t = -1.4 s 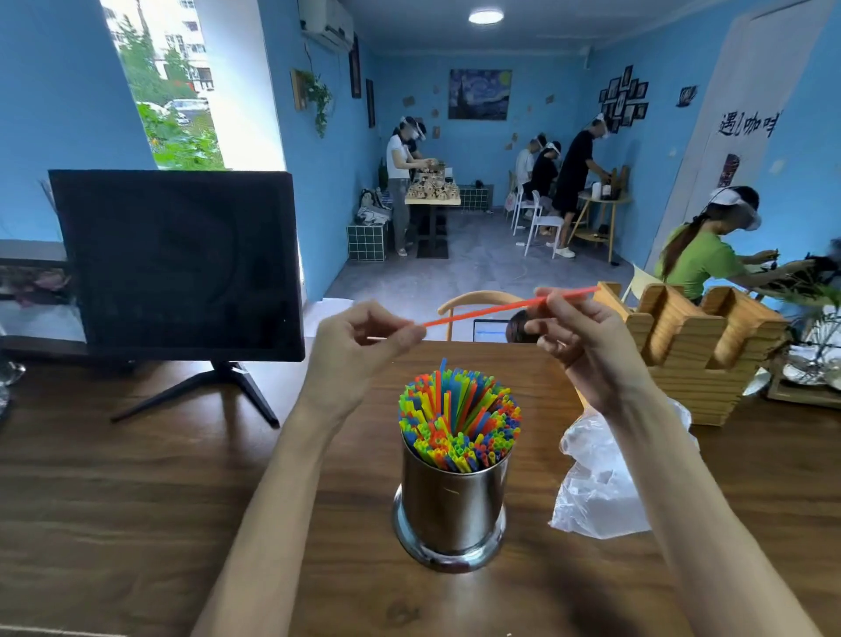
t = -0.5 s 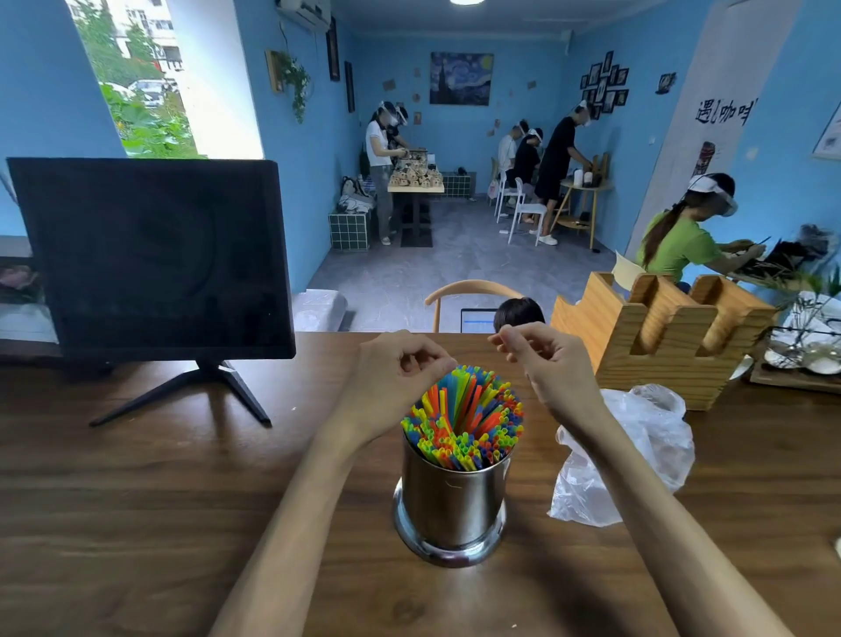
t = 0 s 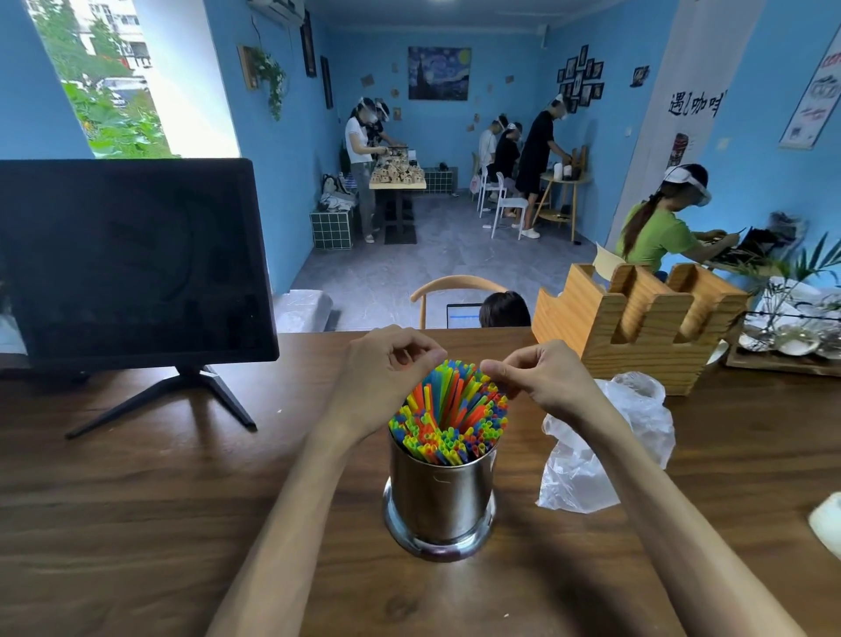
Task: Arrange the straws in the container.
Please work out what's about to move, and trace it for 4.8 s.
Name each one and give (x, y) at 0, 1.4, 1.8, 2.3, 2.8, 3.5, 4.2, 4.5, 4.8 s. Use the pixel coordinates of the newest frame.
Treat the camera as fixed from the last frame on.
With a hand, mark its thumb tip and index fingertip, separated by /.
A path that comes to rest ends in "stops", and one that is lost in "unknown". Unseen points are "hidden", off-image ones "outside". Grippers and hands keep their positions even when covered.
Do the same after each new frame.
blue straw: hidden (394, 328) (413, 351) (437, 382) hidden hidden hidden hidden hidden
yellow straw: hidden hidden hidden (457, 398) (470, 370) (423, 290) (440, 382) hidden hidden
left hand: (442, 353)/(442, 355) (370, 303)/(380, 296) (422, 331)/(431, 305) (450, 390)/(461, 371) (456, 362)/(460, 320) (368, 302)/(370, 294) (451, 364)/(452, 341) (451, 384)/(447, 380) (449, 377)/(449, 374)
right hand: (479, 365)/(490, 387) (473, 366)/(475, 358) (463, 374)/(488, 385) (463, 379)/(480, 378) (498, 298)/(501, 300) (517, 279)/(521, 279) (463, 387)/(468, 375) (460, 382)/(467, 376) (466, 366)/(471, 361)

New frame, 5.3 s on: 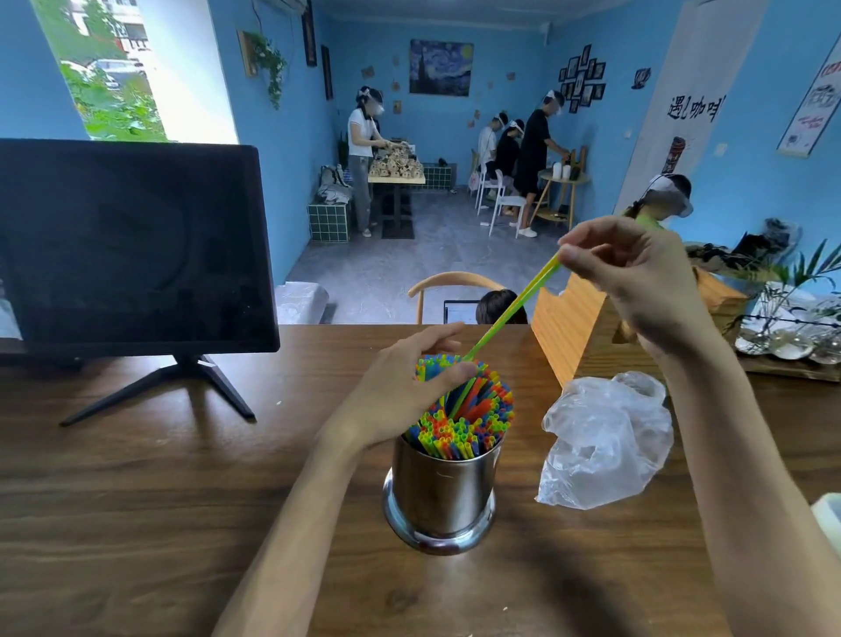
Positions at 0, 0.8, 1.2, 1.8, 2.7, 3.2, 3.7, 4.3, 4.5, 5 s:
pair of yellow and green straws: (505, 317) (452, 289) (423, 320) (452, 409) hidden hidden hidden hidden hidden hidden
blue straw: hidden hidden hidden hidden hidden (466, 397) (470, 366) (464, 363) (461, 393) hidden
left hand: (476, 360)/(470, 321) (410, 297)/(418, 284) (418, 264)/(372, 202) (465, 389)/(466, 379) (465, 390)/(468, 377) (462, 390)/(466, 377) (463, 367)/(466, 345) (453, 335)/(462, 324) (430, 325)/(443, 320) (438, 340)/(452, 338)
right hand: (559, 257)/(561, 245) (542, 291)/(545, 288) (457, 406)/(464, 399) (484, 358)/(487, 362) (474, 384)/(479, 377) (470, 371)/(484, 368) (487, 321)/(484, 317) (472, 319)/(469, 310) (465, 364)/(460, 358) (477, 376)/(485, 365)

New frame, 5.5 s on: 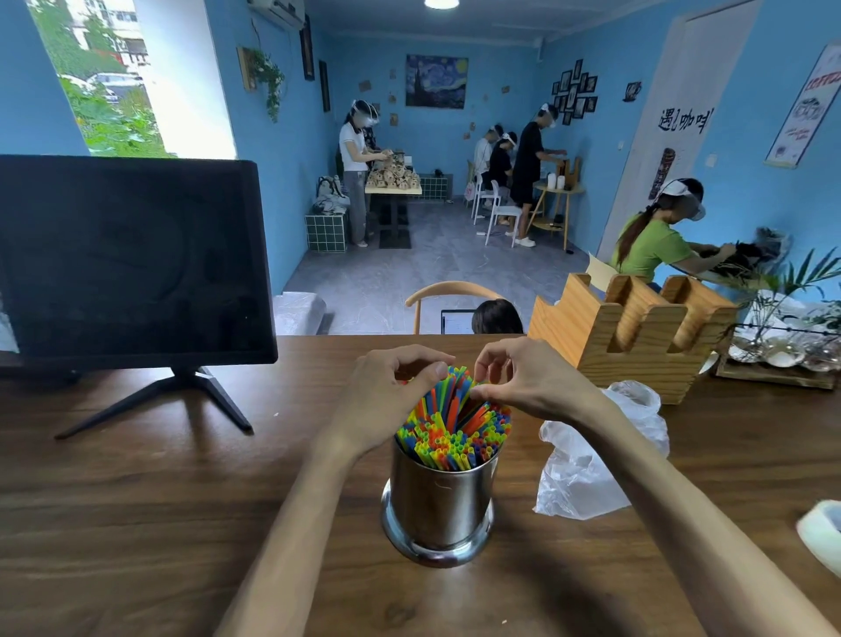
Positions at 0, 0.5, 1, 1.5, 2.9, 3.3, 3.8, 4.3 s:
pair of yellow and blue straws: hidden hidden (456, 395) (463, 383) (412, 324) (429, 404) hidden hidden
left hand: (443, 362)/(455, 359) (436, 361)/(448, 361) (436, 361)/(450, 359) (438, 360)/(450, 359) (373, 258)/(355, 233) (453, 380)/(456, 370) (417, 365)/(414, 375) (412, 373)/(412, 346)
right hand: (466, 392)/(479, 382) (465, 381)/(471, 376) (466, 387)/(459, 379) (467, 356)/(477, 349) (457, 400)/(453, 379) (483, 353)/(453, 342) (462, 354)/(437, 348) (450, 358)/(426, 348)

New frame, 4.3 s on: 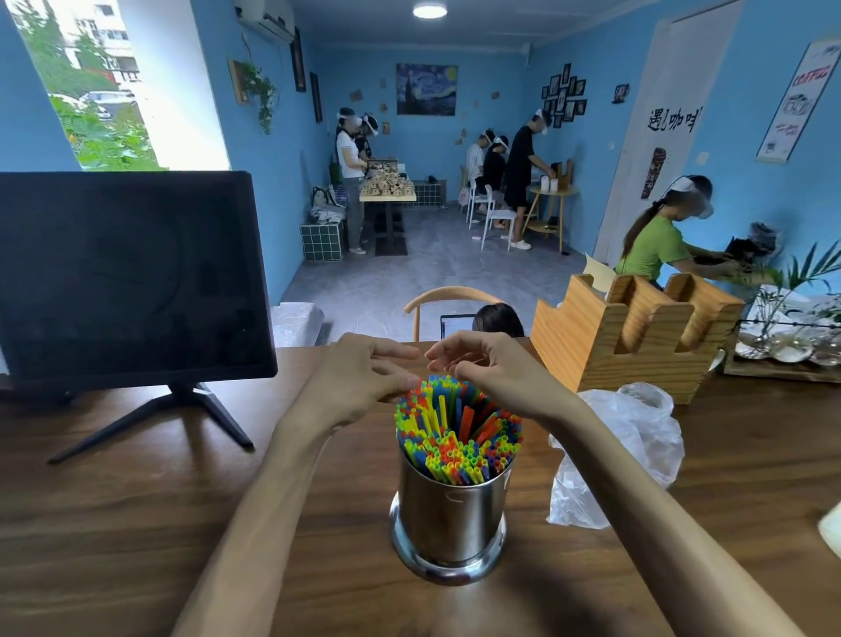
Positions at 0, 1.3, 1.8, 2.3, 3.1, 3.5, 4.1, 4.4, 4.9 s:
red straw: hidden (437, 324) (465, 341) (496, 367) hidden hidden hidden hidden hidden
pair of red straws: hidden hidden hidden hidden (421, 337) (431, 277) (502, 344) (481, 381) (482, 401)
left hand: (417, 383)/(416, 355) (398, 304)/(386, 291) (415, 357)/(404, 348) (428, 370)/(426, 377) (434, 268)/(440, 265) (359, 221)/(362, 216) (432, 375)/(434, 369) (436, 387)/(437, 375) (433, 363)/(437, 345)
right hand: (456, 366)/(431, 357) (483, 351)/(473, 348) (538, 330)/(539, 323) (502, 335)/(504, 300) (437, 355)/(431, 325) (502, 324)/(493, 313) (522, 295)/(522, 282) (470, 365)/(474, 330) (458, 373)/(473, 318)

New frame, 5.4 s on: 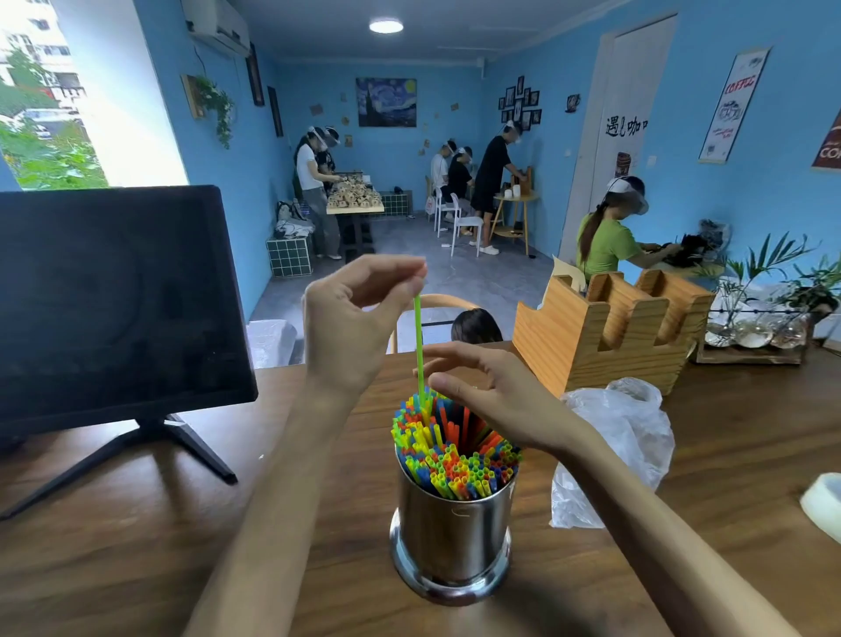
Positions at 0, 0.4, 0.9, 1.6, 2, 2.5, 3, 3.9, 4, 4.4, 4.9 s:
green straw: (419, 352) (424, 305) (510, 319) hidden hidden hidden hidden hidden hidden hidden hidden
pair of blue straws: hidden hidden hidden (416, 389) (415, 277) (487, 309) (492, 327) hidden hidden hidden hidden
left hand: (420, 283)/(420, 260) (372, 260)/(360, 248) (434, 385)/(434, 371) (427, 348)/(426, 352) (355, 208)/(350, 201) (422, 342)/(422, 330) (446, 406)/(450, 376) (419, 362)/(425, 354) (425, 365)/(432, 363) (443, 379)/(440, 389) (430, 345)/(431, 353)
right hand: (429, 378)/(418, 352) (459, 364)/(460, 340) (544, 291)/(531, 291) (453, 395)/(441, 361) (441, 361)/(441, 334) (507, 286)/(490, 287) (492, 292)/(483, 297) (450, 379)/(449, 366) (448, 384)/(452, 388) (469, 356)/(453, 373) (455, 359)/(441, 365)

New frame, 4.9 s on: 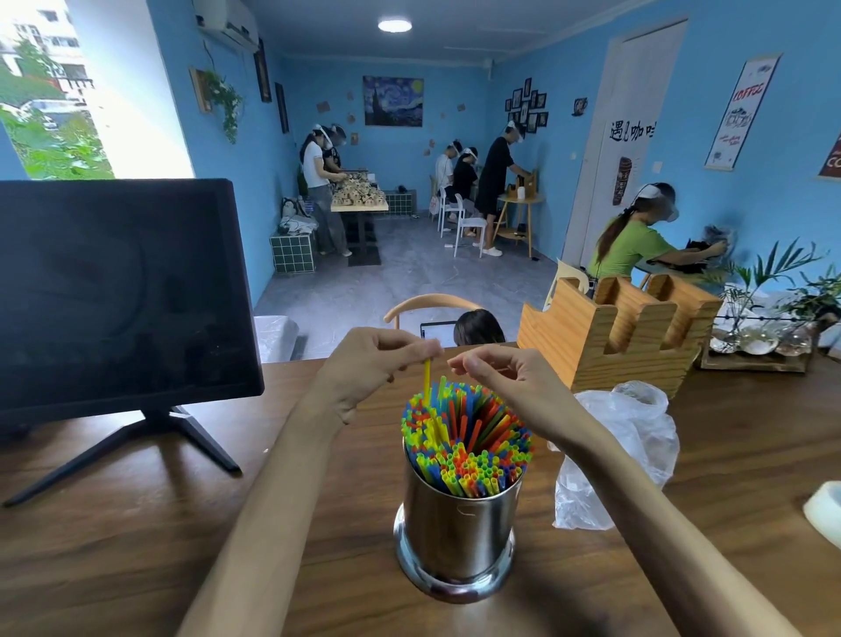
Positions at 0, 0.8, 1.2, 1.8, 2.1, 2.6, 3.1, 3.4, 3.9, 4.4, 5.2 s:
yellow straw: (427, 385) (506, 324) (506, 357) hidden hidden hidden hidden hidden hidden hidden hidden
blue straw: hidden hidden hidden hidden hidden hidden hidden (495, 418) (504, 378) (527, 322) (454, 412)
left hand: (442, 343)/(441, 351) (415, 350)/(417, 361) (443, 376)/(446, 367) (447, 389)/(439, 389) (440, 385)/(439, 386) (438, 384)/(435, 386) (437, 383)/(435, 388) (441, 384)/(438, 389) (446, 384)/(447, 376) (452, 357)/(469, 371) (459, 363)/(455, 345)
right hand: (465, 358)/(451, 363) (545, 303)/(536, 310) (514, 309)/(533, 260) (469, 372)/(465, 383) (482, 388)/(478, 390) (506, 380)/(504, 403) (508, 405)/(514, 419) (504, 397)/(505, 412) (532, 324)/(531, 338) (609, 276)/(600, 283) (505, 413)/(503, 412)

